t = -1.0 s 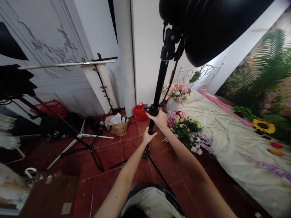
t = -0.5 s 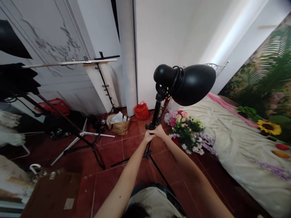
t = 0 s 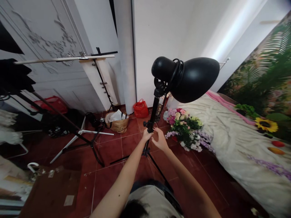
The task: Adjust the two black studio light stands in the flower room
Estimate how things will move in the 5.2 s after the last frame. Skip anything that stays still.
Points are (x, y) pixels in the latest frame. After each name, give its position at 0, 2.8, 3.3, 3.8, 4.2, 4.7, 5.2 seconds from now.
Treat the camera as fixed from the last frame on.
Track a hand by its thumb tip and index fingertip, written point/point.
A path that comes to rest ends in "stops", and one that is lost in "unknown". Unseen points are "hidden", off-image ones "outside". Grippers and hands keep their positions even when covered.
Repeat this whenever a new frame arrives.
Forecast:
black light stand with dome lamp: (151, 124) (147, 128) outside stops
right hand: (153, 138)/(154, 129) (161, 173)/(157, 174) outside unknown

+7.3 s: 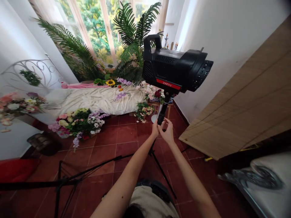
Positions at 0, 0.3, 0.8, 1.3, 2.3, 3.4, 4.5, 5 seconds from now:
black light stand with dome lamp: (18, 187) (18, 187) (18, 187) (18, 187) (18, 187) (18, 187) (28, 165) (29, 164)
black light stand with ZHEYU LED light: (161, 117) (161, 117) (161, 117) (161, 117) (162, 117) (137, 152) hidden hidden
left hand: (164, 122)/(163, 121) (164, 122)/(162, 122) (164, 122)/(162, 122) (165, 123)/(162, 122) (164, 124)/(161, 122) (29, 207)/(31, 207) outside outside
right hand: (160, 126)/(165, 118) (164, 137)/(163, 132) (164, 131)/(167, 127) (166, 128)/(165, 126) unknown

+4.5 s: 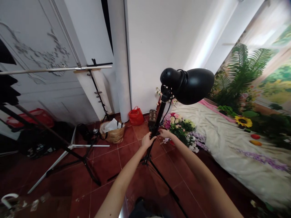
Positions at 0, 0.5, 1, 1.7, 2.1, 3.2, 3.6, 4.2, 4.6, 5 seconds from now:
black light stand with dome lamp: (156, 129) (156, 129) (155, 131) (155, 130) (155, 129) (162, 109) (163, 104) stops
left hand: (156, 137)/(153, 133) (156, 137)/(152, 133) (155, 137)/(153, 133) (155, 136)/(153, 133) (153, 138)/(153, 133) (155, 133)/(155, 130) stops

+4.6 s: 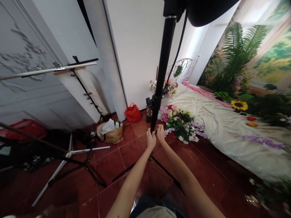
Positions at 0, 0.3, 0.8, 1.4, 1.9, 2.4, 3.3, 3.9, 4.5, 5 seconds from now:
black light stand with dome lamp: (157, 102) (156, 102) (156, 104) (164, 114) hidden hidden hidden hidden hidden hidden
left hand: (153, 132)/(153, 129) (153, 131)/(154, 129) (155, 132)/(154, 130) (155, 133)/(154, 130) (180, 191)/(178, 191) outside unknown
right hand: (160, 126)/(157, 126) (154, 126)/(154, 127) (152, 123)/(154, 122) (166, 168)/(163, 171) outside unknown

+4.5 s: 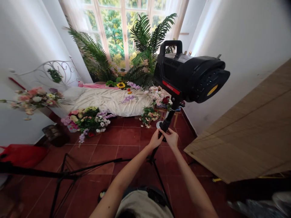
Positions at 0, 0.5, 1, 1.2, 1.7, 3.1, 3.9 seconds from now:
black light stand with ZHEYU LED light: (166, 124) (172, 110) (178, 96) stops
left hand: (164, 135)/(163, 129) (166, 127)/(165, 125) (169, 124)/(167, 129) (169, 124)/(166, 129) (169, 123)/(166, 129) (170, 124)/(166, 129) (171, 125)/(168, 130)
right hand: (161, 130)/(163, 127) (166, 120)/(167, 115) (172, 106)/(173, 102) (174, 119)/(175, 114) (166, 139)/(168, 142) (168, 136)/(165, 145) (168, 140)/(168, 141)

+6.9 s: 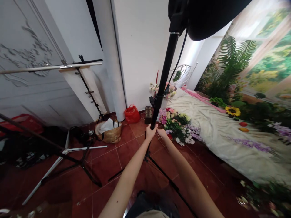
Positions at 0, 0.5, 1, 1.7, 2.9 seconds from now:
black light stand with dome lamp: (158, 102) (158, 101) (158, 101) (158, 101) (154, 116)
left hand: (157, 125)/(156, 127) (156, 125)/(155, 129) (156, 125)/(155, 128) (156, 125)/(156, 128) (155, 134)/(155, 131)

